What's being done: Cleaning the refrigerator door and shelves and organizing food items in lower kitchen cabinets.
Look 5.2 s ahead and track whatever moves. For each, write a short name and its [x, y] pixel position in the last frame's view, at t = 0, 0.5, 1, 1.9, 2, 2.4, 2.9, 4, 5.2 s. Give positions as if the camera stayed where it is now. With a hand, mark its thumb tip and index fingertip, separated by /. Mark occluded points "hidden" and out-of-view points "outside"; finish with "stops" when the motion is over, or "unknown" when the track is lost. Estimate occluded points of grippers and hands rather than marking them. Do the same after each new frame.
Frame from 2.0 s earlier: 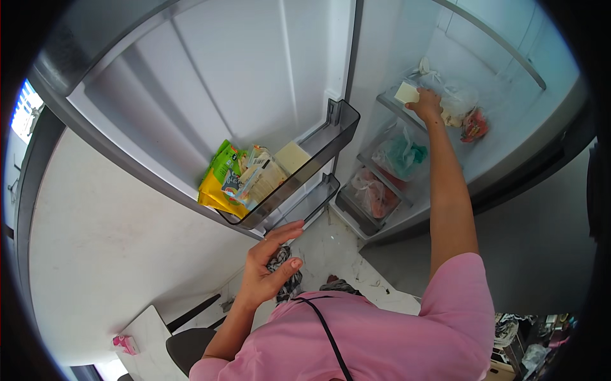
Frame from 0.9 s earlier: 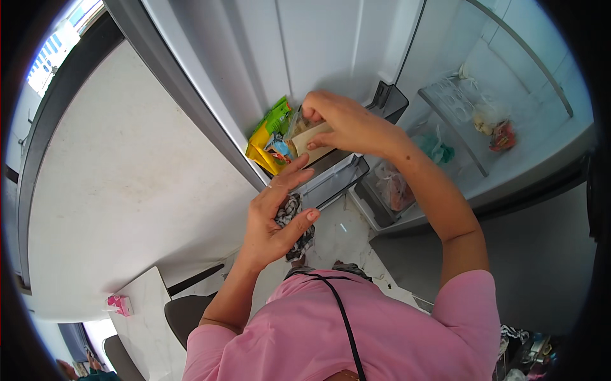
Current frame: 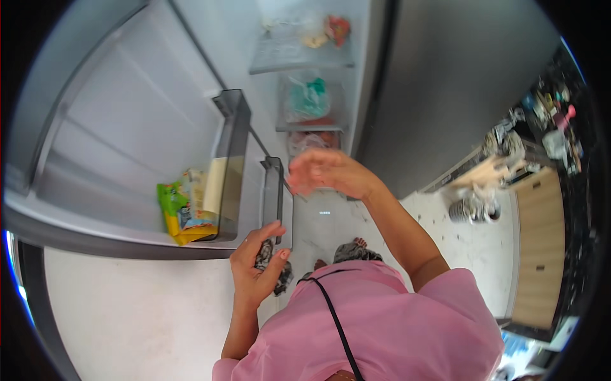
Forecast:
white plastic bag of food: hidden outside outside outside outside outside [512, 351] [325, 126] [321, 94]
gray and white checked cloth: [273, 265] [305, 261] [395, 259] [456, 304] [444, 281] [411, 250] [428, 264] [297, 271] [300, 242]
gray and white checked cloth: hidden outside outside [437, 276] [434, 252] [412, 225] [417, 252] [296, 273] [302, 271]
left hand: [281, 252]/[271, 226] [319, 242]/[317, 233] [412, 253]/[416, 244] [473, 296]/[471, 297] [462, 269]/[461, 270] [430, 235]/[430, 234] [447, 250]/[445, 251] [285, 257]/[289, 252] [289, 230]/[290, 226]
right hand: [311, 174]/[295, 173] [414, 268]/[417, 258] outside outside outside outside [509, 360]/[515, 353] [333, 120]/[327, 117] [323, 106]/[327, 93]

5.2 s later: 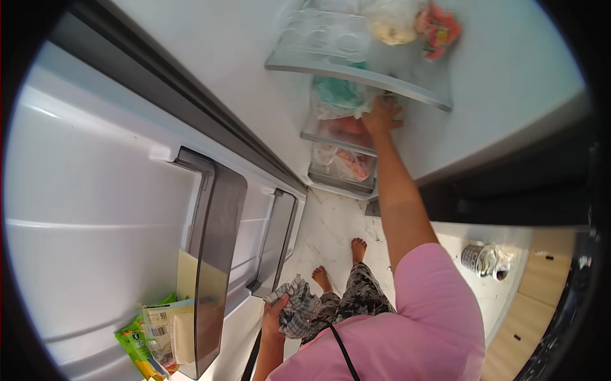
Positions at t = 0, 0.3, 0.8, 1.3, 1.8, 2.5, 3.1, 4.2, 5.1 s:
black and white striped bag: [555, 212] [555, 212] [555, 212] [553, 202] [546, 279] [379, 123] [394, 83] [401, 88] [401, 88]
gray and white checked cloth: [296, 311] [303, 289] [378, 304] [398, 308] [359, 308] [292, 326] [307, 289] [266, 327] [456, 306]
gray and white checked cloth: [295, 292] [307, 263] [400, 281] [416, 284] [375, 285] [294, 303] [308, 261] [433, 313] [472, 290]
left hand: [286, 295]/[290, 288] [294, 263]/[302, 257] [388, 288]/[392, 271] [410, 291]/[408, 275] [359, 293]/[360, 279] [286, 312]/[291, 299] [295, 268]/[298, 259] [260, 305]/[270, 306] [476, 285]/[473, 278]
right hand: [369, 115]/[379, 98] [322, 252]/[324, 223] [477, 279]/[478, 269] [554, 202]/[556, 207] [552, 280]/[546, 289] [391, 125]/[385, 119] [389, 87]/[400, 83] [442, 315]/[444, 308] [507, 305]/[521, 289]

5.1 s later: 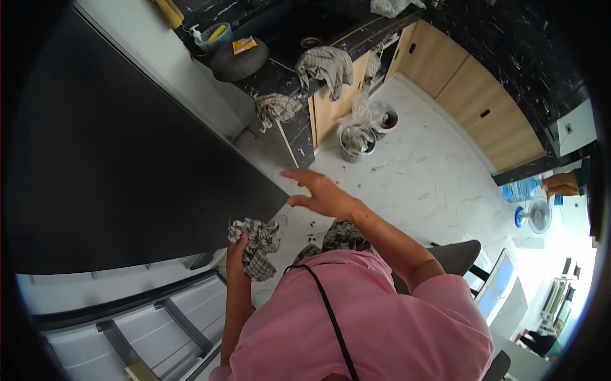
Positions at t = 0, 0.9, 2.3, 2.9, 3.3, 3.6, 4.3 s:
translucent plastic bag: [391, 6] [383, 2] [217, 241] [169, 334] [153, 352] [149, 317] [123, 228]
gray and white checked cloth: [258, 259] [312, 151] [277, 307] [241, 320] [209, 335] [203, 345] outside
gray and white checked cloth: [258, 233] [299, 137] [253, 297] [227, 319] [194, 329] [191, 340] outside
left hand: [243, 234]/[248, 227] [294, 138]/[293, 140] [252, 292]/[229, 287] [219, 317]/[219, 313] [193, 325]/[192, 319] [186, 339]/[179, 331] outside
right hand: [290, 201]/[282, 172] outside/[395, 1] [237, 219]/[225, 232] [202, 289]/[185, 291] [201, 314]/[190, 318] [176, 285]/[168, 279] [142, 216]/[134, 208]

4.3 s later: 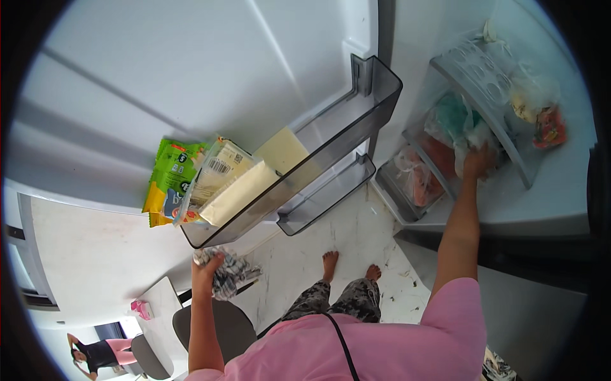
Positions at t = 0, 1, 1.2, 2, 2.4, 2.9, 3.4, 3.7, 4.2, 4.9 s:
translucent plastic bag: [480, 145] [490, 186] [490, 186] hidden hidden hidden hidden hidden hidden hidden
dark gray refrigerator door: [210, 114] [192, 119] [156, 133] [182, 87] [198, 113] [128, 150] stops
gray and white checked cloth: [227, 279] [221, 236] [230, 245] [262, 243] [278, 233] [231, 268] [43, 282] [280, 29] [309, 254] [314, 292]
gray and white checked cloth: [227, 264] [236, 213] [253, 217] [284, 221] [298, 213] [246, 238] hidden [204, 8] [294, 209] [328, 275]
left hand: [220, 257]/[214, 240] [230, 219]/[234, 209] [244, 227]/[249, 220] [270, 230]/[283, 199] [287, 219]/[300, 200] [210, 229]/[239, 238] [193, 229]/[217, 221] [204, 223]/[220, 223] [197, 203]/[212, 204] [316, 279]/[329, 290]
right hand: [469, 148]/[480, 140] [292, 281]/[296, 259] [266, 282]/[290, 254] [277, 280]/[311, 276] [268, 300]/[299, 297] [237, 289]/[261, 278] unknown

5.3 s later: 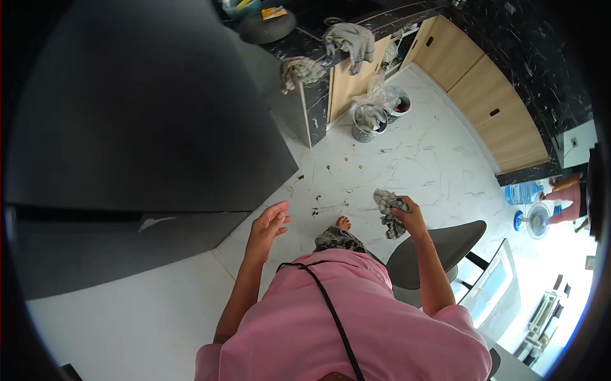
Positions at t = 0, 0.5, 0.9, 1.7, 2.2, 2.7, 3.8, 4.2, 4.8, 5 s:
gray and white checked cloth: [392, 219] [417, 205] [427, 149] [312, 54] [310, 56] [316, 60] [377, 198] [371, 156] [346, 107] [338, 98]
gray and white checked cloth: [387, 202] [423, 180] [430, 118] [346, 32] [365, 58] [365, 58] [344, 129] [378, 111] [349, 25] [359, 26]
beige checked towel with blue stripes: [350, 44] [350, 44] [355, 40] [346, 17] outside [376, 54] [381, 180] [403, 152] [406, 100] [399, 89]
left hand: [280, 211]/[285, 203] [330, 65]/[317, 52] [341, 39]/[333, 31] [326, 7]/[318, 6] outside [371, 42]/[344, 36] [382, 183]/[378, 185] [395, 149]/[387, 153] [397, 94]/[383, 91] [386, 81]/[370, 75]
right hand: [392, 212]/[392, 201] [435, 186]/[437, 177] [443, 115]/[442, 108] [355, 40]/[341, 27] [351, 27]/[348, 25] [368, 32]/[364, 32] [352, 135]/[348, 135] [386, 97]/[376, 98] [351, 24]/[337, 17] [384, 64]/[360, 61]

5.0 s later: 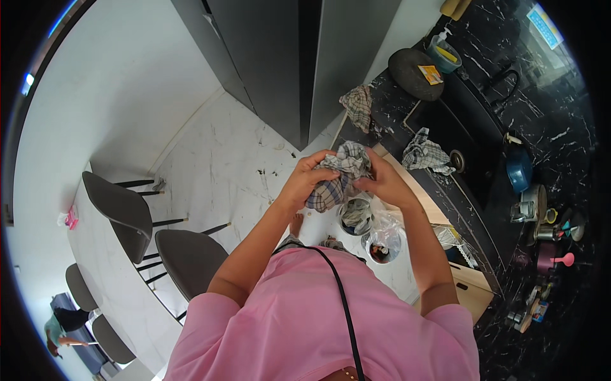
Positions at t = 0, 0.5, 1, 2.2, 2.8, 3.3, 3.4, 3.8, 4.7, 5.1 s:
gray and white checked cloth: [348, 160] [400, 129] [400, 135] [400, 135] [400, 135] [400, 135] [400, 135] hidden hidden hidden
gray and white checked cloth: [426, 153] [426, 153] [426, 153] [467, 230] [422, 293] outside outside outside [400, 349] outside
beige checked towel with blue stripes: [327, 192] [297, 171] [278, 153] [407, 121] [406, 132] [406, 132] [406, 132] hidden hidden hidden
small brown checked cloth: [357, 106] [357, 106] [359, 82] hidden hidden hidden hidden hidden hidden hidden
left hand: [330, 173]/[337, 155] [293, 158]/[304, 143] [265, 134]/[278, 121] [403, 111]/[405, 92] [409, 269]/[407, 270] [362, 309]/[362, 303] [389, 327]/[393, 323] [445, 380]/[451, 378] [447, 378]/[454, 375] [449, 376]/[453, 376]
right hand: [365, 179]/[362, 148] [415, 128]/[416, 102] [390, 65]/[389, 63] [468, 240]/[464, 225] [406, 294]/[423, 290] outside outside [436, 375]/[442, 374] [391, 350]/[397, 349] [406, 369]/[409, 378]

